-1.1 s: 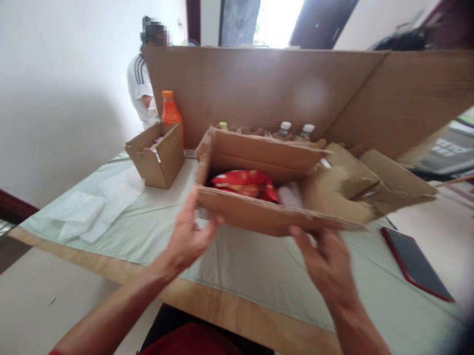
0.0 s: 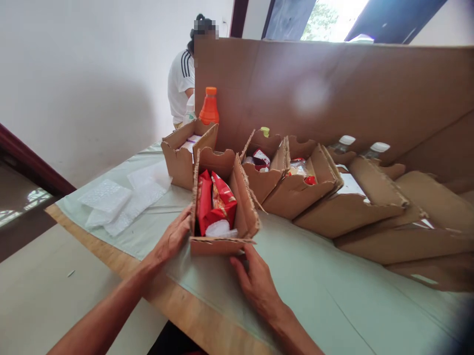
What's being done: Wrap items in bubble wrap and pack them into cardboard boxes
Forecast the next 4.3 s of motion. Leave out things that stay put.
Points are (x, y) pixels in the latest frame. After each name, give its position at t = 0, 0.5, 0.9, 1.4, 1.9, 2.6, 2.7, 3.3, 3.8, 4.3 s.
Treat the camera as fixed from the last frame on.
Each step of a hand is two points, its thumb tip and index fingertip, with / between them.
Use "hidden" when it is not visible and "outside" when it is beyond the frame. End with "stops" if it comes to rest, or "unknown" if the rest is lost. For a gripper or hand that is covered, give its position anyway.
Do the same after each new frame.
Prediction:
cardboard box with red snack bags: (221, 207) (205, 191) (218, 165) (219, 157) stops
cardboard box with white and purple packs: (185, 153) (185, 153) (185, 153) (185, 153) (185, 153) (185, 153) (185, 153) (174, 198) (213, 219) (270, 222)
left hand: (192, 217)/(199, 212) (199, 246)/(201, 236) (210, 212)/(212, 200) (215, 229)/(217, 214) (169, 210)/(169, 200) (160, 200)/(163, 185) (157, 197)/(159, 181) (125, 187)/(132, 175) (177, 235)/(171, 215) (209, 215)/(206, 197)
right hand: (234, 256)/(230, 249) (223, 244)/(219, 237) (228, 246)/(219, 238) (227, 243)/(219, 242) (224, 241)/(219, 240) (177, 163)/(183, 140) (177, 156)/(180, 143) (209, 211)/(206, 219) (244, 260)/(247, 239) (288, 263)/(290, 256)

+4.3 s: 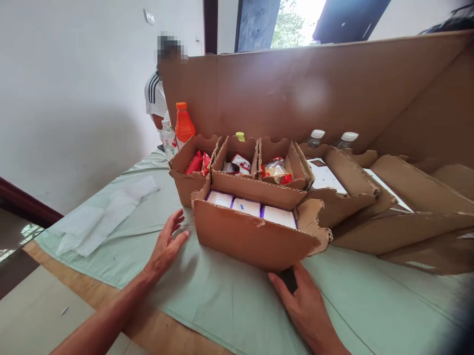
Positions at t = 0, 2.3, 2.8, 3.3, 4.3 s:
cardboard box with white and purple packs: (252, 227) (286, 236) stops
long bubble wrap sheet: hidden (82, 221) (115, 207) (130, 198) (221, 261)
left hand: (188, 228)/(185, 209) (99, 225)/(95, 215) (127, 187)/(122, 183) (118, 171)/(120, 173) (209, 273)/(205, 267)

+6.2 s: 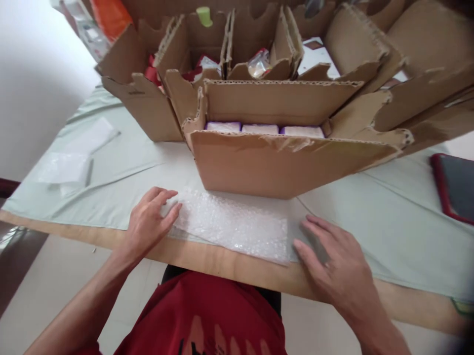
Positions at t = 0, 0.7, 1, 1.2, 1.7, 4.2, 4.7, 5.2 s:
cardboard box with white and purple packs: (274, 146) (274, 146) (274, 146) (274, 146) (274, 146) (274, 146) (286, 186) (284, 163)
long bubble wrap sheet: (231, 225) (231, 231) (231, 234) (233, 235) (236, 228) (288, 156) stops
left hand: (179, 204)/(179, 197) (178, 217)/(174, 198) (176, 223)/(181, 213) (177, 230)/(183, 230) (164, 225)/(176, 227) (160, 123)/(162, 116) (222, 209)/(199, 161) (201, 193)/(161, 139)
right hand: (298, 241)/(298, 224) (278, 231)/(285, 210) (283, 246)/(285, 218) (283, 251)/(279, 221) (291, 255)/(275, 239) outside/(436, 131) (318, 221)/(330, 186) (298, 181)/(300, 174)

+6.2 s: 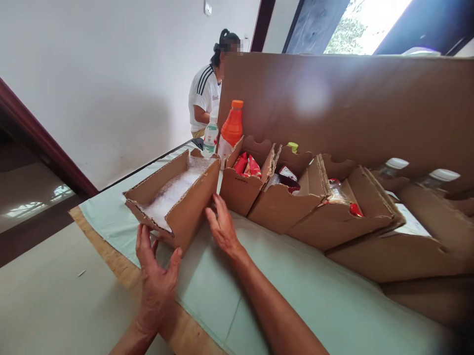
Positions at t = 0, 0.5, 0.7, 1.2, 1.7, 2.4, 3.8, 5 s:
cardboard box with white and purple packs: (178, 202) (213, 167) (209, 165) (215, 185) stops
left hand: (180, 245)/(146, 222) (213, 207)/(201, 188) (214, 213)/(209, 202) (208, 219)/(206, 220) unknown
right hand: (207, 209)/(208, 196) (210, 224)/(203, 227) (211, 223)/(203, 228) (177, 278)/(181, 270) outside/(189, 343) outside outside unknown

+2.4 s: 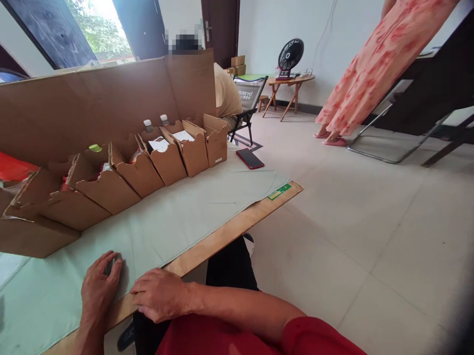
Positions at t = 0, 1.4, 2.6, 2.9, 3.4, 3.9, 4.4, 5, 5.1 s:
cardboard box with red and pink packets: (216, 140) (216, 140) (199, 163) (220, 169) (162, 181) (164, 180) (164, 181) (152, 179) (152, 179)
bubble wrap strip: hidden hidden (209, 172) (209, 172) (209, 172) (209, 172) (155, 203) (188, 160) (190, 176)
left hand: (118, 259)/(118, 256) (238, 220)/(240, 214) (228, 231)/(227, 227) (214, 221)/(205, 199) (152, 205)/(145, 201) (149, 218)/(144, 212) (149, 216)/(147, 214) (134, 212)/(121, 207) (131, 212)/(124, 208)
right hand: (137, 310)/(137, 301) (250, 156)/(252, 150) (178, 153)/(172, 158) (240, 132)/(240, 141) (198, 178)/(192, 174) (151, 162)/(150, 165) (145, 189)/(145, 191) (171, 149)/(173, 149) (175, 170)/(176, 170)

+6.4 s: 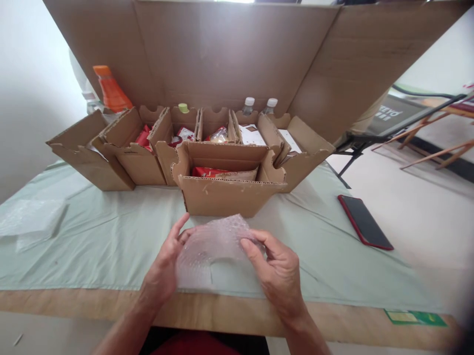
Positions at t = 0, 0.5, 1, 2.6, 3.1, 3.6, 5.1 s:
cardboard box with red and pink packets: (226, 182) (226, 182) (249, 201) (345, 156) (330, 142) stops
bubble wrap strip: (215, 251) (179, 254) (197, 265) (208, 227) (208, 229) (204, 225) (201, 247)
left hand: (178, 235)/(190, 214) (172, 228)/(174, 228) (207, 244)/(206, 246) (206, 204)/(195, 199) (210, 211)/(209, 206) (205, 213)/(207, 210) (209, 218)/(204, 217)
right hand: (240, 239)/(237, 239) (274, 191)/(278, 167) (300, 206)/(297, 205) (363, 169)/(362, 164) (293, 149)/(298, 151) (286, 149)/(289, 148) unknown

